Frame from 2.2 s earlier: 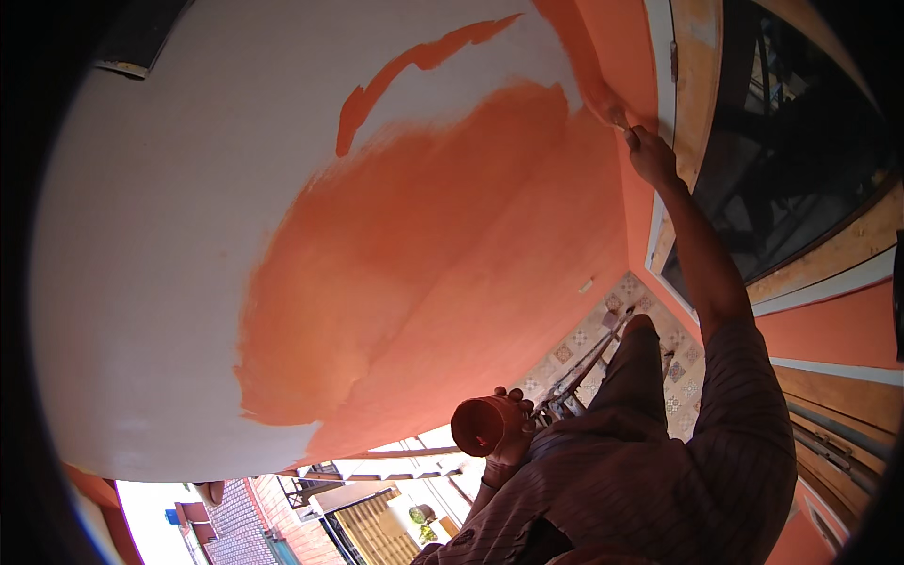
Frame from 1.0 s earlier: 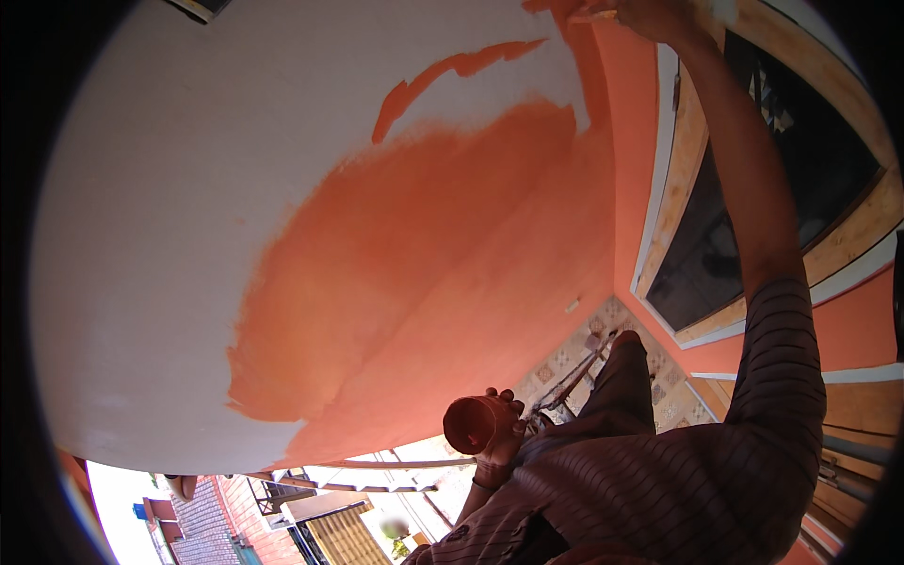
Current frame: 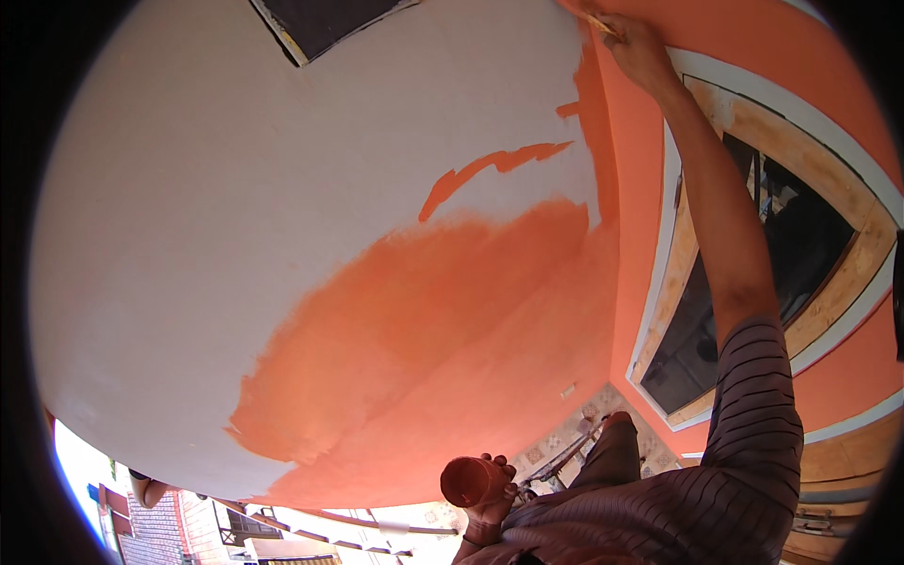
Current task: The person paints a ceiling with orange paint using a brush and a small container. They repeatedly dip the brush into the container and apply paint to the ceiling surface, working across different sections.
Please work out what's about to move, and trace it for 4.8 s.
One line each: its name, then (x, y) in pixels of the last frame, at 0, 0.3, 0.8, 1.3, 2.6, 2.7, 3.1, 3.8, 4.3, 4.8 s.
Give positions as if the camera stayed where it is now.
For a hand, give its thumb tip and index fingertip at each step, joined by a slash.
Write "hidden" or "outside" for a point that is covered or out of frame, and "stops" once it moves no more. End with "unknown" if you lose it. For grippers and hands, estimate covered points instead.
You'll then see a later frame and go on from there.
paintbrush with wooden handle: (593, 20) (612, 74) (627, 110) outside outside (598, 2) outside (593, 23) (616, 145) (619, 242)
right hand: (604, 34)/(596, 22) (622, 87)/(617, 68) (656, 117)/(644, 106) outside (603, 5)/(602, 4) (614, 9)/(612, 8) outside (615, 28)/(598, 40) (631, 147)/(618, 159) (629, 244)/(625, 252)

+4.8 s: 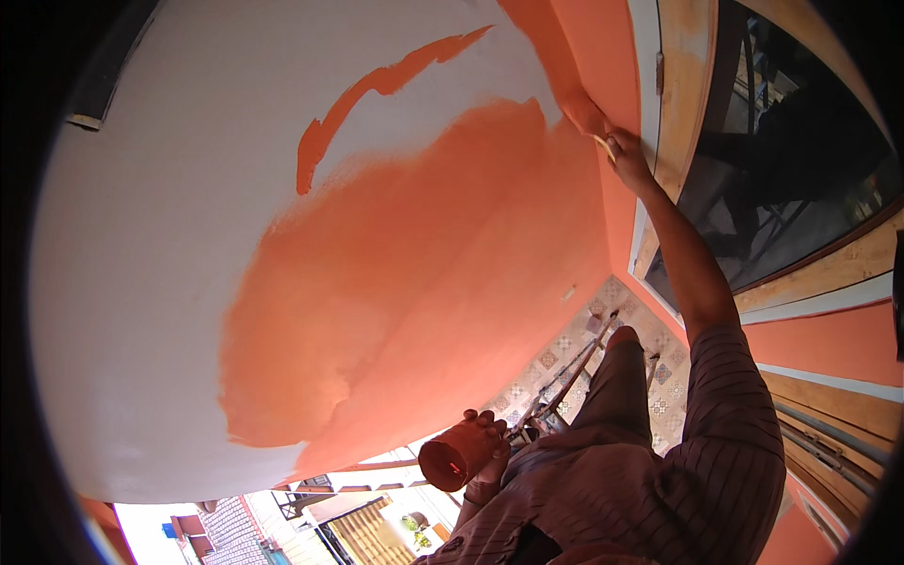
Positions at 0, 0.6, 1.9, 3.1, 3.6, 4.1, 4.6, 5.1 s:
paintbrush with wooden handle: (595, 134) (610, 162) (580, 53) (552, 83) (471, 145) (382, 237) (529, 77) (504, 121)
small orange paint container: (455, 458) (458, 448) (444, 437) (465, 456) (470, 453) (477, 452) (470, 462) (477, 459)
left hand: (453, 430)/(465, 413) (454, 420)/(470, 403) (431, 424)/(448, 402) (452, 445)/(469, 419) (452, 444)/(472, 419) (459, 444)/(478, 421) (452, 455)/(467, 429) (456, 449)/(475, 424)
right hand: (607, 136)/(604, 146) (618, 173)/(627, 176) (596, 55)/(584, 70) (544, 98)/(548, 117) (493, 172)/(491, 145) (407, 265)/(399, 226) (536, 85)/(531, 77) (518, 147)/(512, 132)

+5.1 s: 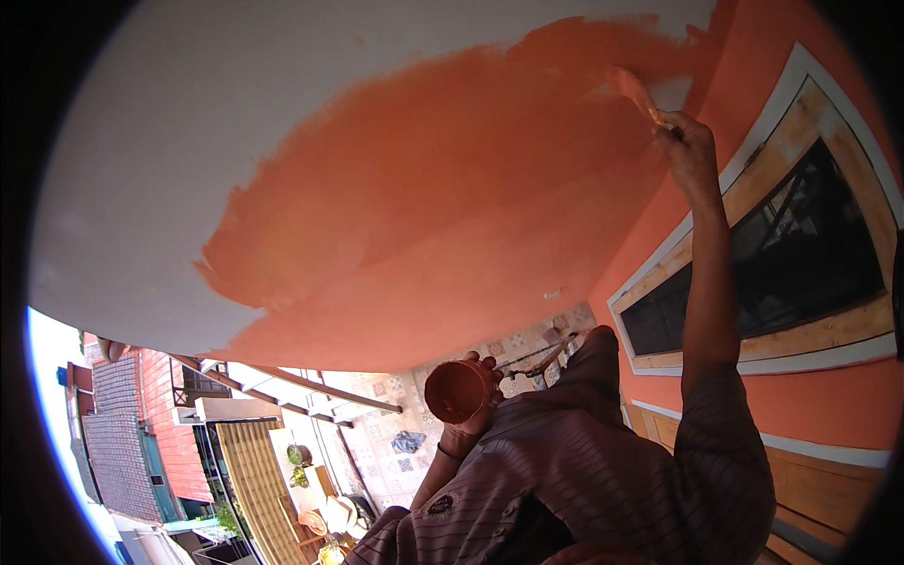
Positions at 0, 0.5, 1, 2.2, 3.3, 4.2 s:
paintbrush with wooden handle: (651, 110) (647, 126) (495, 139) (610, 215) (575, 330) (549, 345)
small orange paint container: (459, 391) (457, 392) (461, 381) (443, 393) (393, 414) (407, 347)
left hand: (440, 374)/(472, 354) (440, 372)/(470, 354) (445, 365)/(477, 346) (424, 378)/(454, 356) (358, 400)/(385, 379) (395, 315)/(432, 321)
right hand: (653, 132)/(649, 121) (653, 142)/(650, 133) (516, 165)/(518, 148) (607, 238)/(601, 231) (565, 354)/(582, 353) (549, 365)/(557, 362)

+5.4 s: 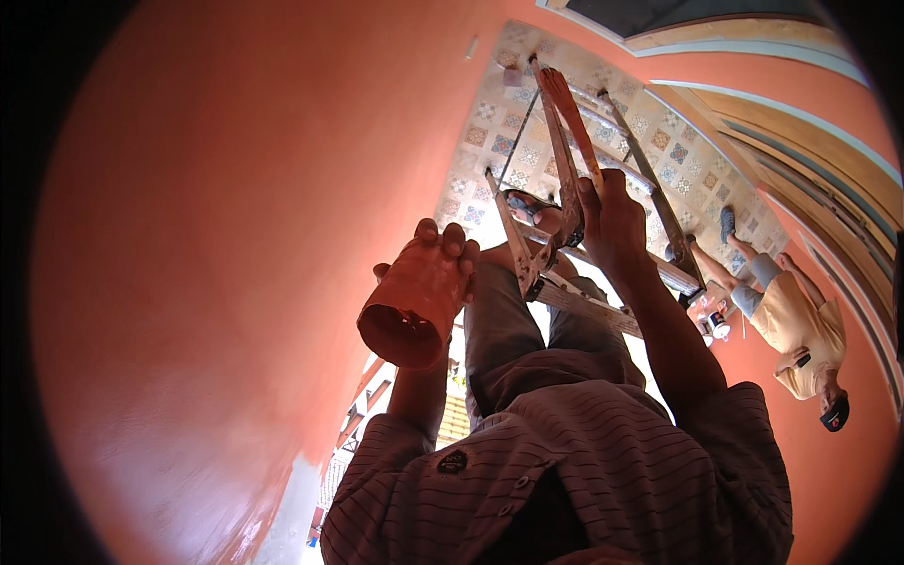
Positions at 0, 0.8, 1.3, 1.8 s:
paintbrush with wooden handle: (581, 137) (557, 137) hidden hidden
small orange paint container: (415, 305) (427, 273) (472, 324) (475, 295)
left hand: (377, 270)/(429, 230) (416, 273)/(432, 241) (459, 322)/(475, 299) (461, 292)/(481, 282)
right hand: (579, 182)/(594, 182) (571, 174)/(587, 161) (581, 135)/(589, 97) (683, 381)/(691, 373)

